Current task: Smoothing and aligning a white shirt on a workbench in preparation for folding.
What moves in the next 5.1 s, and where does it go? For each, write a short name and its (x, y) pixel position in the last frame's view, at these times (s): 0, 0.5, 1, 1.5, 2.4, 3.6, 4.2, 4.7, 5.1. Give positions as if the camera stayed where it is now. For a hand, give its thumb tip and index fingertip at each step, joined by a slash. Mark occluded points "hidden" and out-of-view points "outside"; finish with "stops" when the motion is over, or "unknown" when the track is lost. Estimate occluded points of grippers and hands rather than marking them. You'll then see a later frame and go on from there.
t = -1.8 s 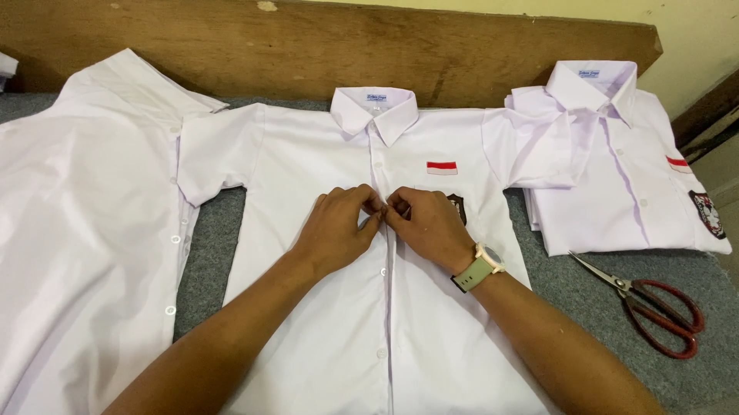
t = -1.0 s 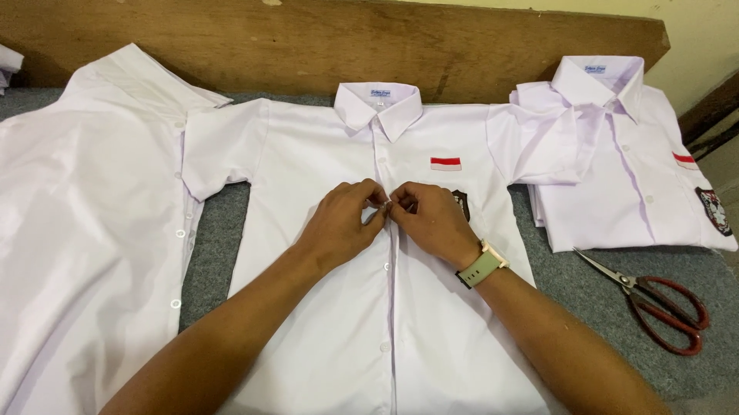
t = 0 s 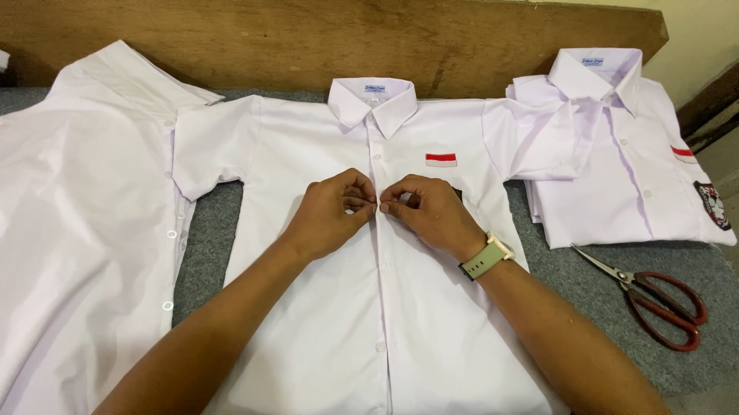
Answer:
left hand: (373, 209)/(372, 198) (373, 197)/(368, 194) (370, 198)/(362, 188) (371, 203)/(362, 189) (370, 201)/(350, 170) (363, 202)/(355, 158) (382, 255)/(370, 198) (393, 262)/(396, 221) (388, 263)/(411, 227)
right hand: (385, 206)/(382, 202) (384, 211)/(383, 202) (382, 211)/(380, 200) (381, 213)/(379, 200) (378, 210)/(378, 201) (381, 203)/(376, 200) (383, 203)/(372, 191) (363, 128)/(370, 112) (371, 113)/(370, 108)

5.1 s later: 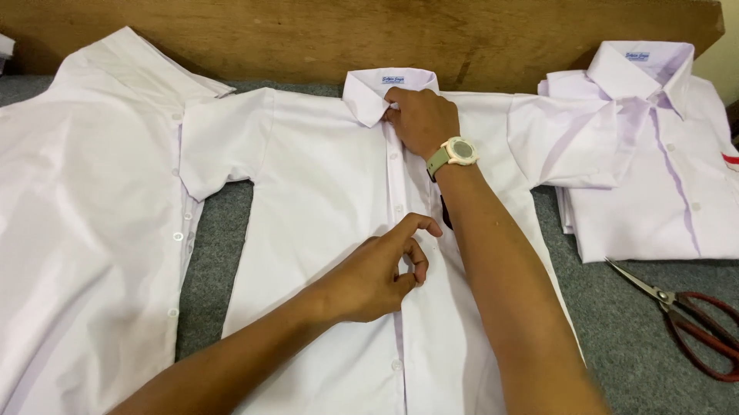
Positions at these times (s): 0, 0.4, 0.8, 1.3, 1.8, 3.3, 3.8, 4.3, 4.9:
left hand: (408, 281)/(433, 241) (434, 356)/(468, 356) unknown
right hand: (390, 111)/(389, 106) (386, 131)/(392, 98) (391, 161)/(396, 130) (395, 250)/(422, 262) (406, 298)/(430, 291) (407, 280)/(425, 285) (419, 277)/(429, 277) (413, 275)/(412, 270) (415, 284)/(406, 271)

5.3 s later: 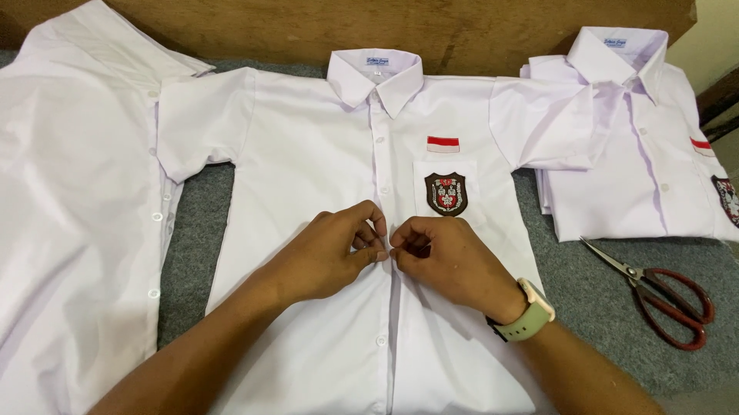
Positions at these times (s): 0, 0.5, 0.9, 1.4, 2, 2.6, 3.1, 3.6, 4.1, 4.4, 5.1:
left hand: (376, 253)/(382, 242) (376, 257)/(378, 240) (384, 255)/(376, 236) (392, 258)/(376, 236) (381, 256)/(375, 240) (378, 257)/(373, 237) (386, 258)/(376, 238) (381, 257)/(378, 253) (380, 254)/(383, 249) (376, 255)/(391, 253) (379, 265)/(381, 262)
right hand: (397, 255)/(396, 250) (402, 257)/(386, 252) (386, 268)/(383, 256) (383, 267)/(383, 252) (389, 268)/(388, 252) (390, 265)/(389, 255) (390, 267)/(387, 254) (392, 267)/(389, 249) (389, 265)/(393, 257) (382, 265)/(399, 264) (395, 256)/(405, 261)

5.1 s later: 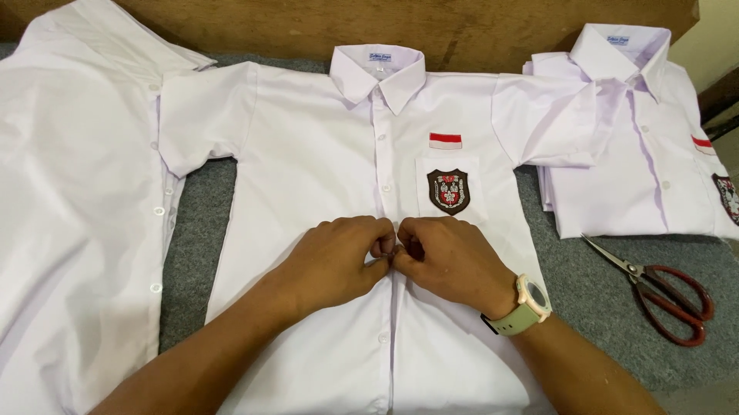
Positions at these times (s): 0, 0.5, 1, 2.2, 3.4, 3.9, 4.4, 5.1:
left hand: (382, 261)/(384, 258) (385, 251)/(386, 256) (391, 254)/(386, 254) (382, 260)/(384, 250) (376, 257)/(383, 241) (386, 250)/(379, 235) (383, 253)/(379, 230) (378, 255)/(378, 222)
right hand: (398, 252)/(408, 257) (398, 249)/(406, 258) (398, 253)/(406, 259) (398, 256)/(402, 257) (401, 253)/(394, 250) (394, 257)/(389, 244) (393, 257)/(394, 246) (394, 260)/(393, 252)

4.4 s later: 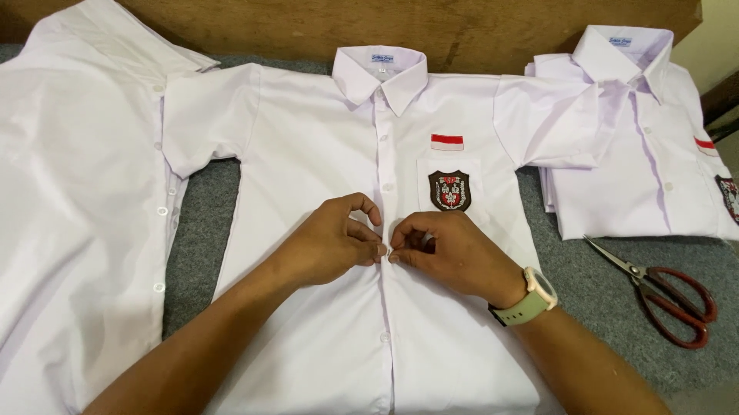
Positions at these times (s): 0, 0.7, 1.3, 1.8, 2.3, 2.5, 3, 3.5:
left hand: (384, 254)/(380, 231) (380, 255)/(380, 223) (382, 267)/(384, 231) (383, 260)/(391, 255) (380, 261)/(388, 245) stops

